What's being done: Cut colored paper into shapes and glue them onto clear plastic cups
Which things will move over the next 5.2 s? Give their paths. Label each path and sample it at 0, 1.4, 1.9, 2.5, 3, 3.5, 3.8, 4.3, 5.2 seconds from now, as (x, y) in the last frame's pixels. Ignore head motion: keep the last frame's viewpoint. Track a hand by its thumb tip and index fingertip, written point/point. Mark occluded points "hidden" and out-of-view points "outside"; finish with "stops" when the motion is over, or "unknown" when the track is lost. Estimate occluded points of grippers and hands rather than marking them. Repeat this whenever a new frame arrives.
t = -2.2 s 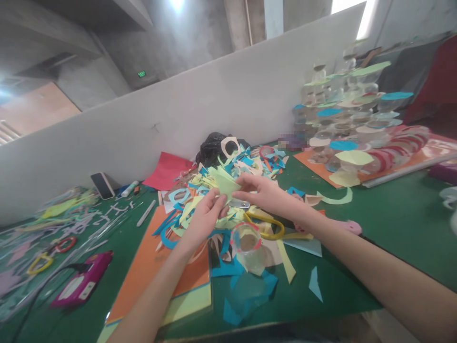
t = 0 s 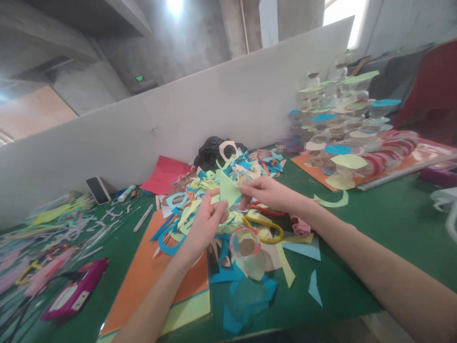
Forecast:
light green paper piece: (228, 190) (219, 187) (219, 189) (221, 191) (214, 190) (201, 186) (201, 185) (203, 184) (207, 183)
red and yellow handled scissors: (260, 220) (260, 220) (260, 220) (260, 220) (247, 214) (246, 204) (237, 209) (234, 216) (231, 216)
pink hot glue gun: (303, 227) hidden (316, 210) (322, 207) stops
left hand: (226, 199)/(223, 196) (220, 197)/(219, 203) (220, 197)/(217, 204) (221, 199)/(217, 204) (216, 196)/(212, 200) (203, 191)/(204, 194) (204, 190)/(204, 196) unknown

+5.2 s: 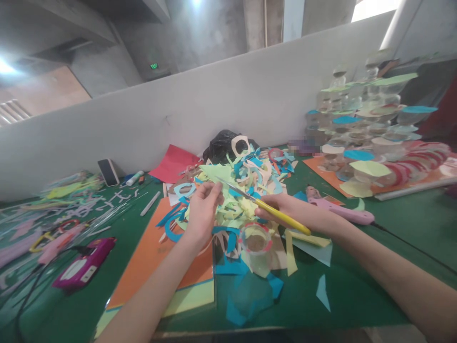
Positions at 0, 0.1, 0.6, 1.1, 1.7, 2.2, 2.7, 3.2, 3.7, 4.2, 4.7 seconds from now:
light green paper piece: (219, 174) (223, 176) (222, 176) (225, 176) (228, 179) (227, 179) (228, 182) (220, 181) (206, 177) stops
left hand: (222, 183)/(217, 190) (224, 184)/(220, 192) (227, 184)/(221, 196) (226, 185)/(222, 197) (224, 183)/(224, 194) (226, 184)/(227, 193) (227, 185)/(226, 195) (221, 184)/(219, 194) (203, 183)/(198, 175) (221, 187)/(225, 186) (219, 183)/(217, 182)
right hand: (252, 215)/(266, 220) (252, 219)/(266, 220) (251, 215)/(263, 220) (251, 217)/(266, 218) (249, 216)/(263, 219) (249, 215)/(264, 220) (249, 213)/(276, 220) (250, 209)/(277, 215) (250, 214)/(269, 212) (260, 207)/(273, 197) (259, 194)/(256, 192)

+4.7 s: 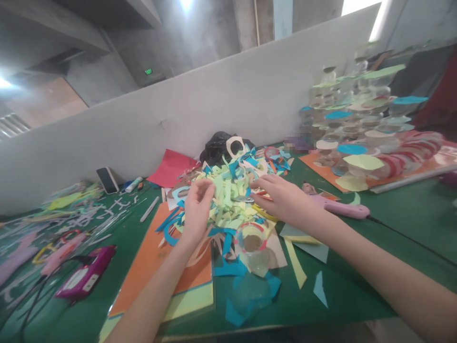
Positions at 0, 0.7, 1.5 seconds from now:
light green paper piece: (204, 180) (241, 190) (238, 192)
left hand: (214, 186)/(212, 185) (241, 205)/(239, 190) (230, 195)/(232, 193)
right hand: (253, 195)/(251, 192) (244, 195)/(256, 202) (248, 196)/(256, 202)

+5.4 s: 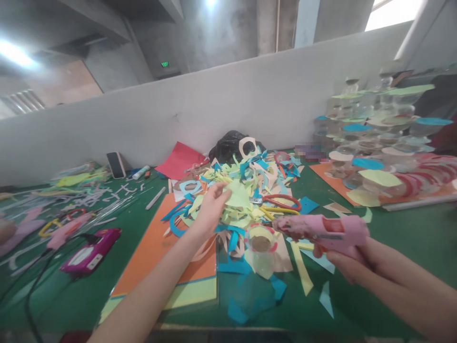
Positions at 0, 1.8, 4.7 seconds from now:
light green paper piece: (239, 195) (237, 194) (250, 201)
pink hot glue gun: (330, 232) (307, 239) (337, 226)
left hand: (233, 190)/(229, 186) (231, 190)/(229, 186) (236, 190)/(229, 198)
right hand: (323, 252)/(306, 240) (306, 267)/(290, 236) (311, 224)/(299, 219)

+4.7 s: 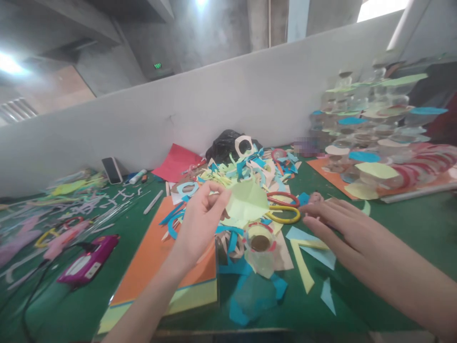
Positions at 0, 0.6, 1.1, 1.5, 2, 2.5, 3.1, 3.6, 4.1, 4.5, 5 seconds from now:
light green paper piece: (247, 201) (260, 226) (260, 234) (259, 237) (260, 242) (260, 242) (250, 248) (248, 249) (248, 251) (249, 249) (247, 246)
left hand: (232, 191)/(226, 199) (244, 213)/(238, 239) (242, 222)/(229, 247) (241, 225)/(226, 247) (242, 227)/(230, 249) (244, 227)/(231, 248) (227, 221)/(227, 240) (224, 222)/(221, 241) (218, 215)/(227, 234) (216, 217)/(226, 233) (212, 218)/(224, 234)
right hand: (309, 221)/(298, 217) (277, 215)/(297, 241) (277, 225)/(297, 247) (275, 228)/(290, 250) (274, 230)/(295, 251) (276, 228)/(271, 225) (243, 291)/(238, 235) (240, 293)/(236, 236) (240, 299)/(238, 237) (242, 291)/(237, 237) (238, 295)/(242, 233)

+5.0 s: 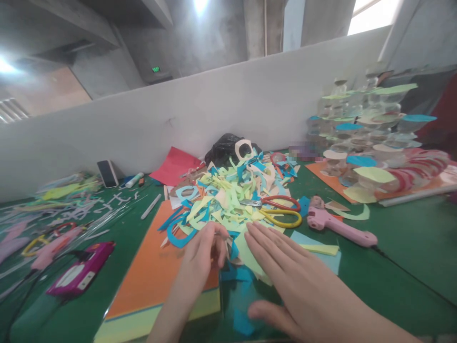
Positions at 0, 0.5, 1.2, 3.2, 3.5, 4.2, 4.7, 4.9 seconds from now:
light green paper piece: (251, 252) (252, 248) (263, 240) (231, 191) (237, 192) (237, 195) (234, 195) (234, 198)
red and yellow handled scissors: (273, 209) (273, 209) (272, 204) (287, 216) stops
left hand: (215, 223)/(227, 239) (218, 221)/(228, 235) (254, 236)/(242, 227) (234, 192)/(220, 196) (241, 191)/(228, 198) (240, 194)/(227, 201) (237, 195)/(226, 199) (235, 197)/(226, 201)
right hand: (244, 305)/(246, 239) (251, 290)/(248, 233) (297, 220)/(276, 215) (289, 229)/(287, 237) (279, 217)/(295, 239) (275, 215)/(289, 245) (281, 216)/(295, 241) (286, 220)/(299, 248)

